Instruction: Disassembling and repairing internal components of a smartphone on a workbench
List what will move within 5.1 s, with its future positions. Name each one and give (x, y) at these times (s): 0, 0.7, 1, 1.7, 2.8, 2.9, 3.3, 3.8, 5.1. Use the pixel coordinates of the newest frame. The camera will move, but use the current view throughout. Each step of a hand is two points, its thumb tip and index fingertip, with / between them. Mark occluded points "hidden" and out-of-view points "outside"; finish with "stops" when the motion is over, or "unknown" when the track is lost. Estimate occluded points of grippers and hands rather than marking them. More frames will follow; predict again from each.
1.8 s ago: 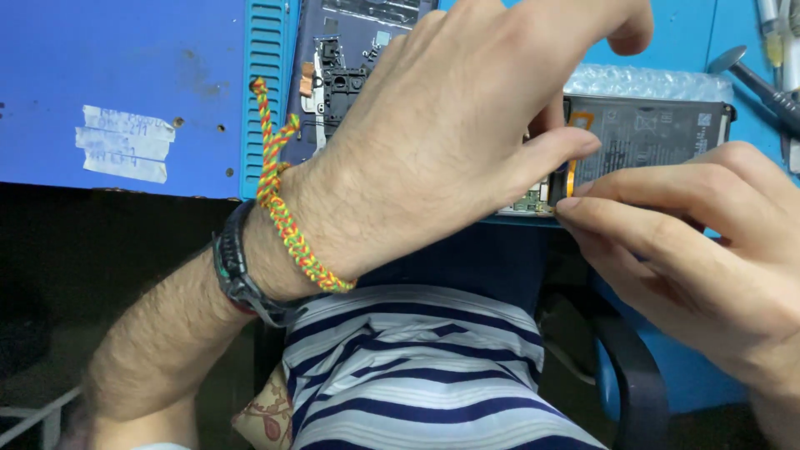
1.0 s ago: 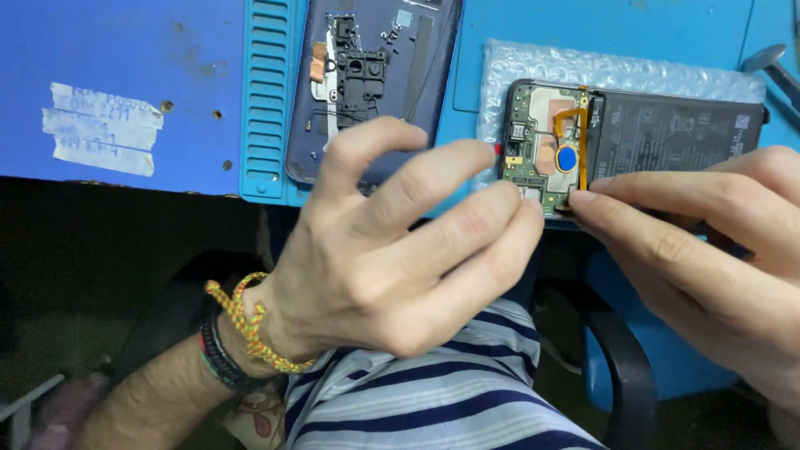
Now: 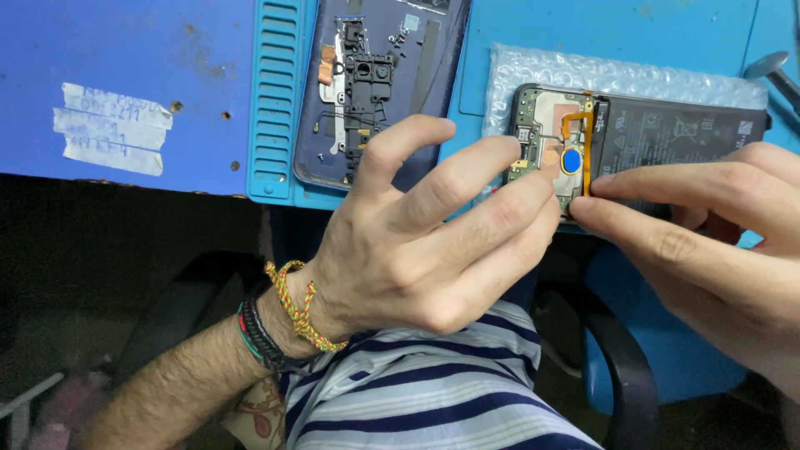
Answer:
opened smartphone with exposed battery: (634, 157) (634, 157) (634, 157) (634, 157) (634, 157) (634, 157) (634, 157) (641, 165) (647, 190)
left hand: (540, 205)/(540, 204) (574, 245)/(567, 205) (572, 261)/(584, 211) (593, 258)/(607, 244) (608, 239)/(616, 235) (612, 233)/(616, 233) (561, 262)/(619, 213) (630, 148)/(638, 113) (696, 183)/(789, 110)
right hand: (629, 216)/(576, 200) (622, 221)/(574, 198) (617, 225)/(581, 205) (624, 245)/(594, 201) (627, 251)/(676, 145) (630, 251)/(670, 154) (659, 262)/(640, 174) (659, 214)/(626, 172) (661, 266)/(652, 184)

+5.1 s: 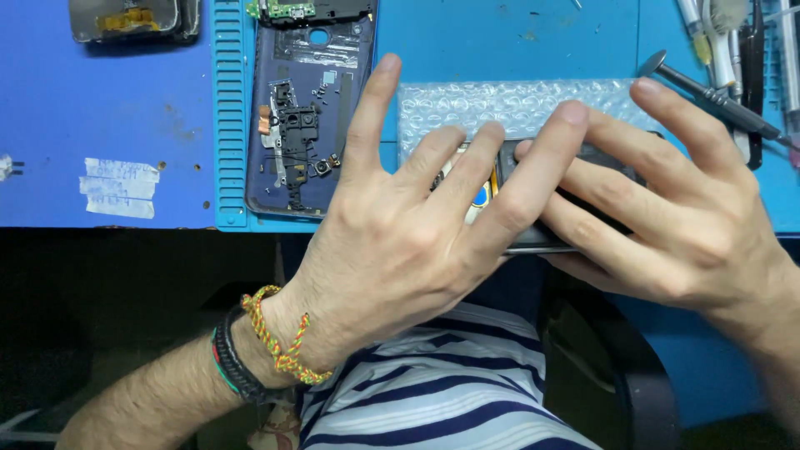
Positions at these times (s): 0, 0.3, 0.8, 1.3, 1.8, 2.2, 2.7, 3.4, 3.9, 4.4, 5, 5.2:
opened smartphone with exposed battery: (550, 190) (553, 188) (577, 134) outside outside outside outside outside outside outside outside outside
left hand: (526, 181)/(567, 116) (544, 237)/(578, 87) (551, 216)/outside unknown
right hand: (543, 256)/(534, 184) (564, 207)/(541, 180) (658, 156)/(586, 99) unknown

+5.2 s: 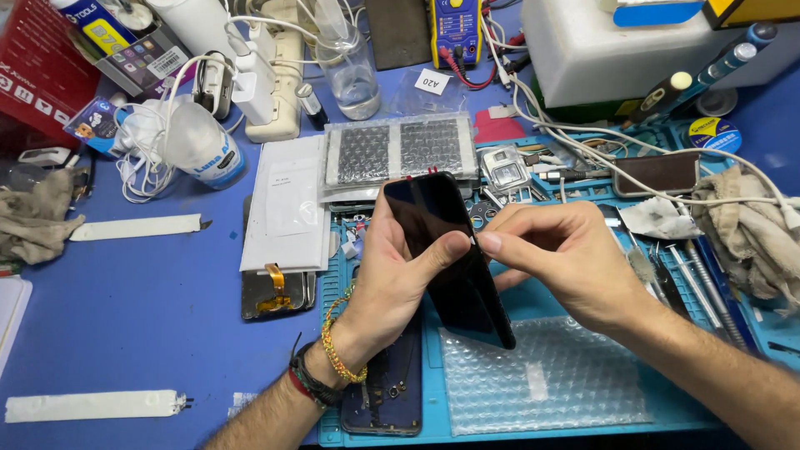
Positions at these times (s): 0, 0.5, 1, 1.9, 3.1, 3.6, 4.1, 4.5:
right hand: (484, 242)/(481, 257) (484, 244)/(483, 260) (483, 243)/(486, 263) (495, 238)/(498, 253) (490, 237)/(494, 252) stops

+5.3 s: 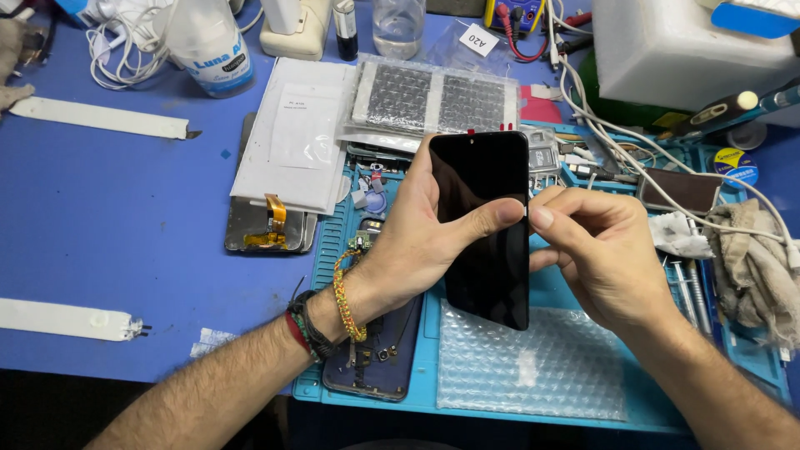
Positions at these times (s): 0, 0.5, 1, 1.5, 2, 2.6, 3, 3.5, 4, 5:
opened smartphone with exposed battery: (484, 229) (483, 228) (483, 228) (483, 228) (483, 228) (483, 228) (483, 227) (482, 227) (483, 228) (469, 195)
left hand: (517, 206)/(484, 159) (517, 206)/(484, 157) (516, 205)/(484, 158) (516, 207)/(483, 161) (517, 205)/(484, 158) (515, 206)/(483, 157) (517, 205)/(484, 158) (516, 206)/(483, 158) (517, 205)/(483, 161) (507, 188)/(455, 128)
right hand: (535, 216)/(534, 232) (536, 215)/(535, 229) (535, 216)/(534, 227) (536, 215)/(535, 230) (536, 215)/(533, 229) (537, 216)/(534, 230) (535, 216)/(534, 227) (535, 215)/(534, 229) (537, 216)/(535, 230) (475, 271)/(502, 238)

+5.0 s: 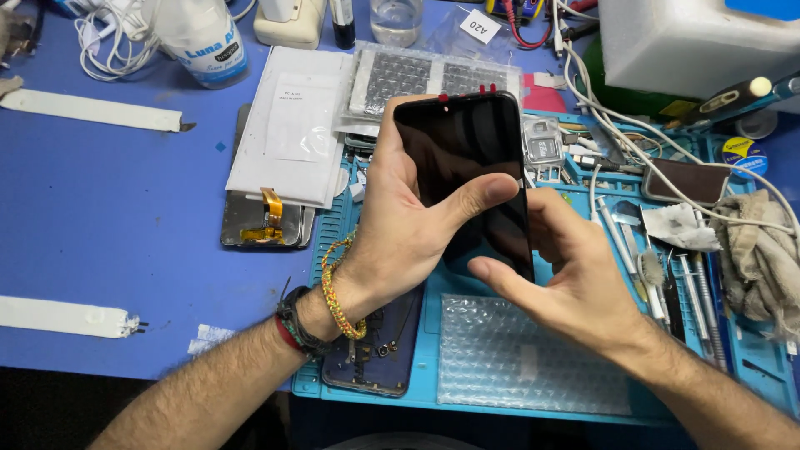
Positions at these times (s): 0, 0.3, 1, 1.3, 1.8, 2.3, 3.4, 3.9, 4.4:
opened smartphone with exposed battery: (470, 188) (478, 184) (552, 205) (558, 208) (548, 204) (555, 209) (558, 220) (543, 215) (540, 214)
left hand: (510, 181)/(455, 118) (530, 215)/(468, 132) (530, 211)/(505, 146) (499, 191)/(490, 162) (509, 191)/(523, 186) (502, 194)/(471, 158) (506, 195)/(530, 197) (512, 176)/(461, 164) (469, 166)/(524, 194)
right hand: (476, 266)/(504, 232) (504, 238)/(512, 225) (611, 203)/(590, 149) (632, 187)/(602, 154) (613, 198)/(588, 152) (597, 190)/(599, 149) (582, 201)/(594, 156) (580, 192)/(575, 157) (577, 186)/(575, 156)

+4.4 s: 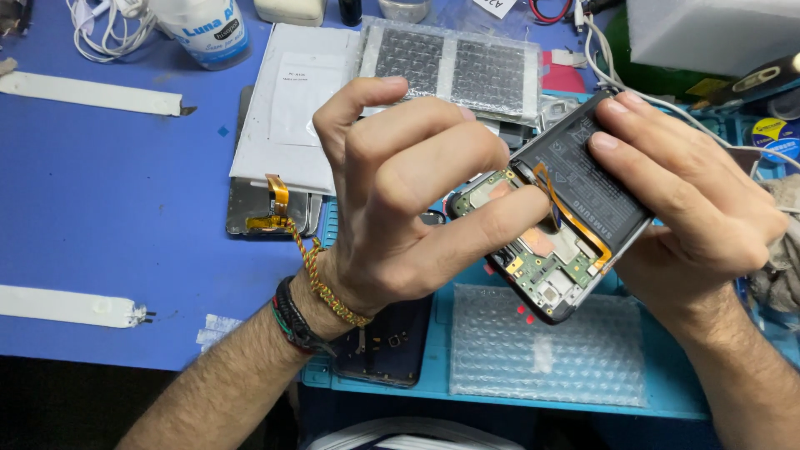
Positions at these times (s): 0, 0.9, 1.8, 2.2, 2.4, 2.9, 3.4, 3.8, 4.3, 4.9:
opened smartphone with exposed battery: (562, 205) (553, 196) (547, 212) (566, 258) (568, 255) (561, 258) (549, 259) (543, 257) (632, 185) (593, 108)
left hand: (488, 153)/(548, 184) (538, 201)/(575, 214) (539, 185)/(581, 205) (538, 279)/(566, 284) (533, 257)/(569, 293) (565, 255)/(601, 285) (594, 271)/(595, 274) (595, 267)/(595, 265) (592, 250)/(518, 75) (565, 201)/(519, 66)
right hand: (602, 174)/(600, 141) (600, 164)/(571, 144) (578, 196)/(565, 155) (576, 238)/(556, 191) (575, 235)/(557, 191) (550, 230)/(528, 188) (549, 233)/(522, 193) (537, 232)/(521, 198) (627, 220)/(594, 118) (560, 170)/(572, 146)

